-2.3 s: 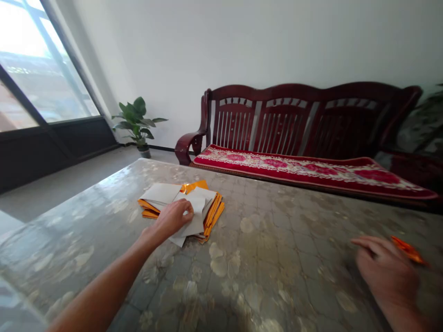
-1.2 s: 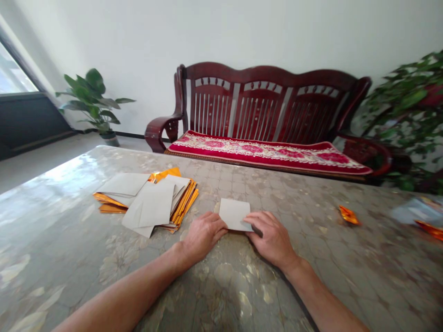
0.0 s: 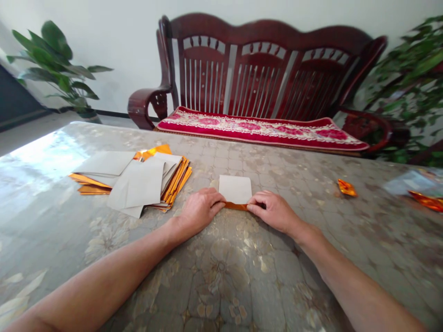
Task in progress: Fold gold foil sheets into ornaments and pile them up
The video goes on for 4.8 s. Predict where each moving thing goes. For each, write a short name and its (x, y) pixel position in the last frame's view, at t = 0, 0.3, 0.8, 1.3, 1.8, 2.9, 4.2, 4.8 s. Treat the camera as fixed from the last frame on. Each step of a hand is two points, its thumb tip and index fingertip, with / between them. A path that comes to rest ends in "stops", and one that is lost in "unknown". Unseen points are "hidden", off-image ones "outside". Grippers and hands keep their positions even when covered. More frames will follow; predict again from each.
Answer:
left hand: (223, 203)/(225, 205) (225, 202)/(224, 208) (223, 202)/(218, 206) (223, 202)/(213, 206) (224, 202)/(214, 206) (223, 201)/(213, 204) (223, 217)/(226, 214) (216, 217)/(221, 215)
right hand: (248, 205)/(251, 212) (249, 206)/(251, 212) (248, 204)/(252, 212) (247, 204)/(254, 213) (246, 204)/(255, 212) (245, 203)/(255, 210) (231, 222)/(228, 202) (240, 229)/(244, 203)

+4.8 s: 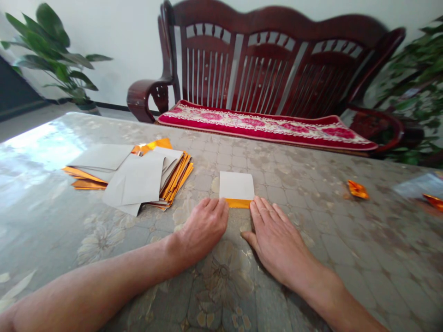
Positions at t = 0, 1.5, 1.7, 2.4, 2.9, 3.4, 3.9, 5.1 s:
gold foil sheet with white back: (237, 190) (234, 197) (241, 198) (243, 190) stops
left hand: (219, 217)/(224, 216) (236, 212)/(243, 205) (231, 210)/(241, 210) (230, 203)/(226, 206) (228, 200)/(225, 205) (228, 201)/(221, 207) (226, 201)/(220, 205) (226, 218)/(231, 216)
right hand: (244, 230)/(248, 203) (254, 208)/(245, 205) (257, 212)/(250, 210) (249, 209)/(246, 208) (251, 206)/(249, 212) (252, 207)/(251, 212) (251, 208)/(251, 211) (245, 218)/(237, 210)

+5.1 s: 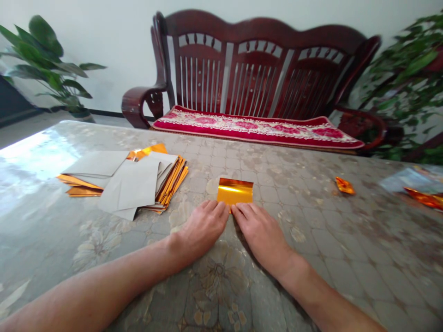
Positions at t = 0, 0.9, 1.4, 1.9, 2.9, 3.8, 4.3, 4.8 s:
left hand: (221, 219)/(225, 217) (216, 220)/(221, 217) (226, 224)/(233, 219) (232, 219)/(242, 217) (225, 207)/(223, 210) (221, 203)/(218, 208) (220, 202)/(217, 206) (220, 198)/(214, 205)
right hand: (239, 218)/(231, 210) (266, 209)/(260, 208) (242, 203)/(245, 194) (251, 201)/(241, 198) (245, 209)/(242, 212) (242, 206)/(240, 208) (241, 204)/(241, 209) (241, 202)/(242, 206)

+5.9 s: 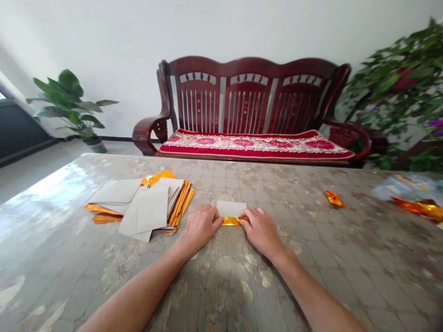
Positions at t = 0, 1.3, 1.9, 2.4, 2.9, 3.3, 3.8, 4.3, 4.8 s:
folded gold foil ornament: (334, 198) (334, 198) hidden hidden (312, 202) (315, 204) stops
left hand: (220, 217)/(215, 221) (218, 233)/(229, 224) (217, 232)/(230, 223) (218, 232)/(230, 223) (218, 231)/(230, 223) (219, 232)/(229, 223) (225, 232)/(233, 225) stops
right hand: (241, 219)/(241, 220) (259, 220)/(252, 225) (327, 193)/(342, 184) (330, 197)/(330, 192) (320, 193)/(311, 191) (347, 207)/(337, 203) (337, 203)/(341, 201) outside outside

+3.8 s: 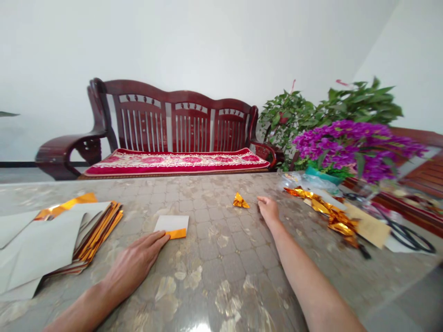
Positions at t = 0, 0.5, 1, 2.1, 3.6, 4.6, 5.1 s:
bunch of gold foil ornaments: (343, 226) (343, 226) (335, 215) (257, 209) (250, 211) (239, 207) (239, 207)
right hand: (255, 198)/(258, 196) (314, 211)/(318, 203) (329, 218)/(331, 217) (262, 192)/(256, 192) (243, 191)/(244, 193) (252, 202)/(251, 197) (242, 207)/(244, 211)

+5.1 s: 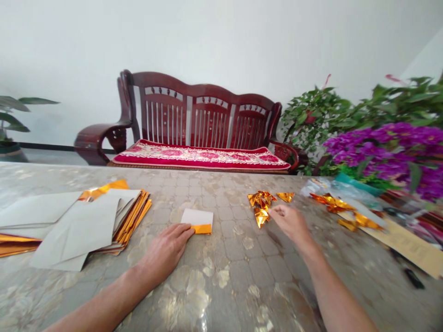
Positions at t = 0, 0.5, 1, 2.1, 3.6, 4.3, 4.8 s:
gold foil sheet with white back: (198, 221) (197, 222) (198, 222) (197, 222) (196, 221) (191, 229) (191, 232)
left hand: (184, 238)/(196, 231) (185, 239)/(196, 231) (184, 238)/(196, 231) (184, 239)/(195, 231) (181, 238)/(189, 230) (182, 241)/(188, 236) (179, 230)/(182, 227)
right hand: (269, 210)/(270, 214) (263, 212)/(264, 222) (259, 217)/(260, 214) (274, 202)/(274, 201) (204, 249)/(202, 229) (202, 242)/(199, 241) (207, 237)/(191, 242)

